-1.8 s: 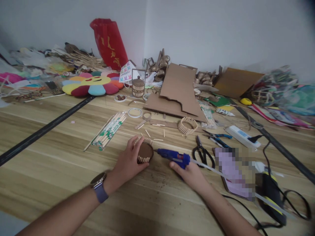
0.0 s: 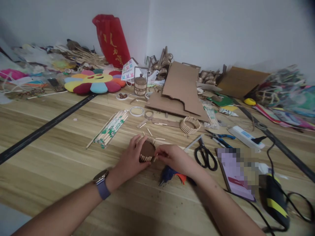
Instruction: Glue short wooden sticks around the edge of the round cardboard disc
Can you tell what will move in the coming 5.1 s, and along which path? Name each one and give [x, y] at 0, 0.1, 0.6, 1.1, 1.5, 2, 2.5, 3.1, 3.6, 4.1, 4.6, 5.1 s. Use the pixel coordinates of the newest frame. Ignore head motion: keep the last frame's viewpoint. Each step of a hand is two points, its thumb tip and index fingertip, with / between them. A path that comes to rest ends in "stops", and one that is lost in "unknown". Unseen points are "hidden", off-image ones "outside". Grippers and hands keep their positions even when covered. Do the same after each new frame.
blue hot glue gun: [170, 174] [170, 174] [170, 174] [170, 174] [170, 174] [170, 174] [170, 174] [170, 174] [170, 174] [175, 170] [184, 160] [177, 164]
right hand: [161, 157]/[155, 159] [159, 158]/[153, 160] [154, 158]/[151, 160] [154, 159]/[152, 161] [155, 158]/[152, 160] [155, 158]/[153, 160] [154, 158]/[153, 160] [154, 158]/[152, 160] [172, 161]/[175, 164] [186, 178]/[184, 174] [183, 171]/[182, 168] [170, 170]/[166, 166]

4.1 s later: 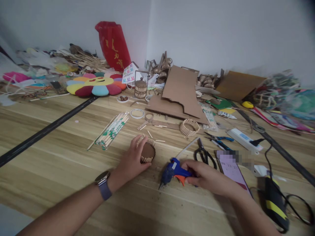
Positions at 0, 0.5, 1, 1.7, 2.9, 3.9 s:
blue hot glue gun: [175, 170] [183, 160] [177, 165] [173, 165] [172, 166] [180, 165]
right hand: [185, 179]/[184, 176] [183, 173]/[182, 169] [170, 172]/[166, 167] [167, 171]/[163, 166] [166, 172]/[165, 167] [176, 170]/[179, 179]

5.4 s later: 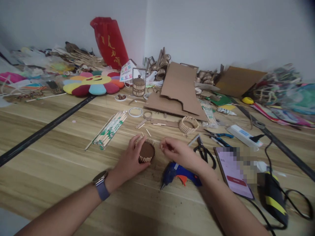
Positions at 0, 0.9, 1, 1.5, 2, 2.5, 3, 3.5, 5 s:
blue hot glue gun: [175, 172] [175, 172] [175, 172] [175, 172] [175, 172] [175, 172] [176, 171] [185, 161] [171, 164]
short wooden stick: [161, 145] [154, 158] [153, 158] hidden hidden hidden hidden hidden hidden
right hand: [164, 150]/[161, 151] [155, 162]/[154, 161] [155, 162]/[154, 162] [154, 161]/[155, 161] [154, 161]/[154, 162] [178, 167]/[183, 170] [189, 178]/[182, 174] [184, 171]/[184, 166] [164, 170]/[163, 167]

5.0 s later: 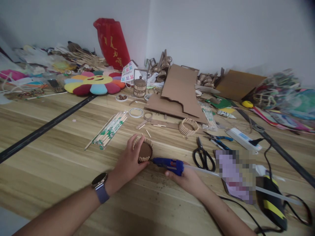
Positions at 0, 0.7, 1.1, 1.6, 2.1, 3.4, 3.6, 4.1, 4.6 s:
blue hot glue gun: [170, 165] [170, 165] [170, 165] [170, 166] [182, 174] [172, 176] stops
short wooden stick: [148, 133] [148, 133] [148, 133] [148, 133] [148, 133] [157, 135] [164, 139] [152, 159] hidden
right hand: [163, 171]/[162, 168] [163, 171]/[162, 167] [163, 172]/[162, 168] [162, 170]/[161, 166] [178, 174]/[183, 185] [160, 138]/[158, 139] [166, 142]/[162, 143] [154, 160]/[150, 161] [153, 158]/[149, 160]

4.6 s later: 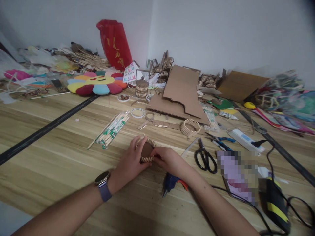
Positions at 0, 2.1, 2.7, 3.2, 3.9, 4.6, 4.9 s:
blue hot glue gun: [171, 182] [177, 175] [181, 156] [175, 163] [173, 165] stops
right hand: [155, 158]/[151, 160] [187, 181]/[182, 178] [175, 163]/[175, 164] [167, 169]/[165, 165] [165, 170]/[164, 165] stops

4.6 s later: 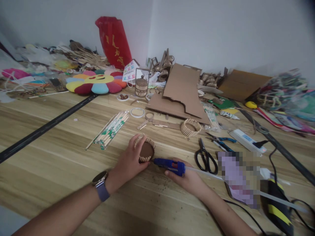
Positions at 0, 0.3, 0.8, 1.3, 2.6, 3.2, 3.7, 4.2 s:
blue hot glue gun: [172, 167] [172, 167] [173, 164] [178, 171] [167, 180] stops
right hand: [164, 171]/[164, 165] [164, 171]/[164, 167] [165, 168]/[164, 164] [177, 161]/[191, 172] [159, 158]/[155, 159] [154, 159]/[152, 161] stops

